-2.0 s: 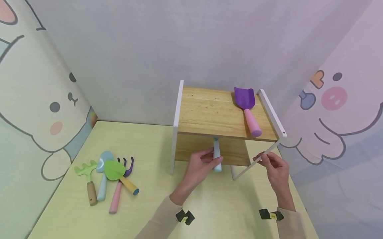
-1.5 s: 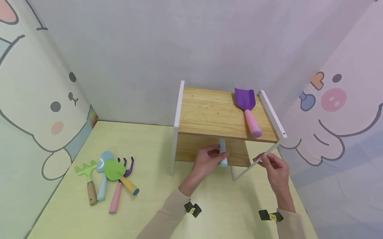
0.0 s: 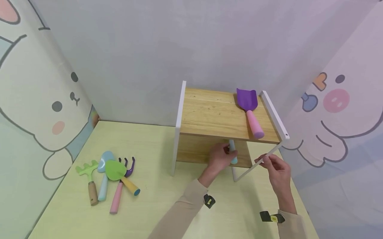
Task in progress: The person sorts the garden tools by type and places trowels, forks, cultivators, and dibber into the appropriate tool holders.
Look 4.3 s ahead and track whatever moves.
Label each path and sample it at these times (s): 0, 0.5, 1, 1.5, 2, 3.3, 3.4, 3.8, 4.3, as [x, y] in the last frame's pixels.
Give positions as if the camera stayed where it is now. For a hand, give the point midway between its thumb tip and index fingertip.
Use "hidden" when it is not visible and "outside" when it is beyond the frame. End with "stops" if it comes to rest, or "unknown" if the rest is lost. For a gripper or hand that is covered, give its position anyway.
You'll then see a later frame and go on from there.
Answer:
left hand: [237, 152] [237, 153] [235, 150] [229, 153] [223, 156] [200, 170] [197, 170] [185, 172] [173, 174]

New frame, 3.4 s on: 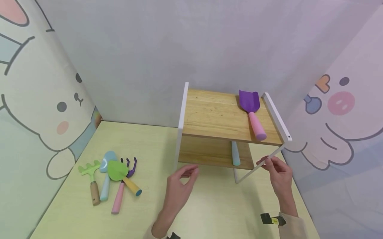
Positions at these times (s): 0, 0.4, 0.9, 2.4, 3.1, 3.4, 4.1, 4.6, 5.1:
left hand: [199, 171] [186, 173] [174, 175] [139, 179] [123, 185] [123, 186] [124, 184] [128, 185] [130, 184]

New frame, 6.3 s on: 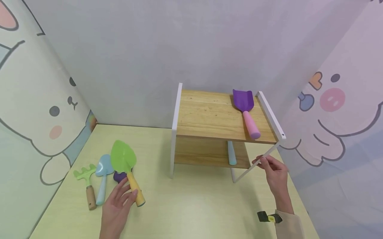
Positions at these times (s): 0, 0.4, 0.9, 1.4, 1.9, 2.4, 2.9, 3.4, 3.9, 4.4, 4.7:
green trowel with yellow handle: [129, 171] [132, 169] [136, 167] [149, 170] [169, 173] [185, 165] [192, 149] [198, 132] [204, 118] [212, 111] [214, 110]
left hand: [130, 187] [133, 186] [137, 185] [146, 189] [165, 192] [179, 184] [188, 170] [195, 152] [204, 137] [214, 125] [218, 121]

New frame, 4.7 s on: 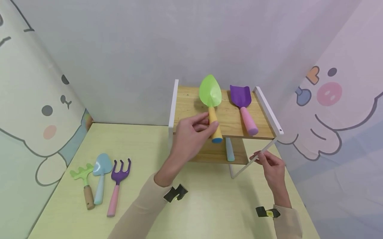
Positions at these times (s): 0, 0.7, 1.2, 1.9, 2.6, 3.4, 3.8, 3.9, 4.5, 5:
left hand: [215, 119] [223, 115] [222, 114] [224, 112] [220, 108] [218, 125] [212, 136] [210, 139] [198, 152] [187, 162]

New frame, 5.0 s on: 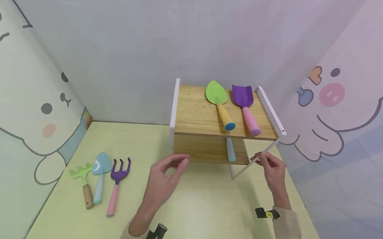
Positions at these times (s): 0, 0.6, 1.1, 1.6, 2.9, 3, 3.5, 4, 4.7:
left hand: [189, 163] [178, 169] [168, 174] [159, 178] [132, 189] [130, 190] [121, 193] [107, 198] [104, 201]

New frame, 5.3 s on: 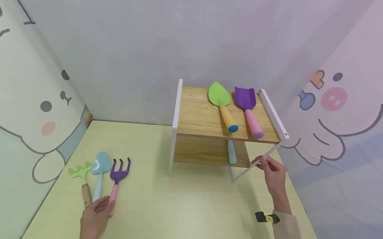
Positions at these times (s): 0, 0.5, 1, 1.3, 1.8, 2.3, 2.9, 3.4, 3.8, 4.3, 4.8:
purple fork with pink handle: [116, 185] [116, 185] [118, 186] [119, 187] [123, 187] [127, 188] [136, 189] [148, 192] [156, 193] [170, 190] [179, 185]
left hand: [108, 201] [109, 201] [113, 202] [115, 203] [119, 203] [123, 206] [131, 206] [142, 209] [149, 210] [162, 206] [171, 201]

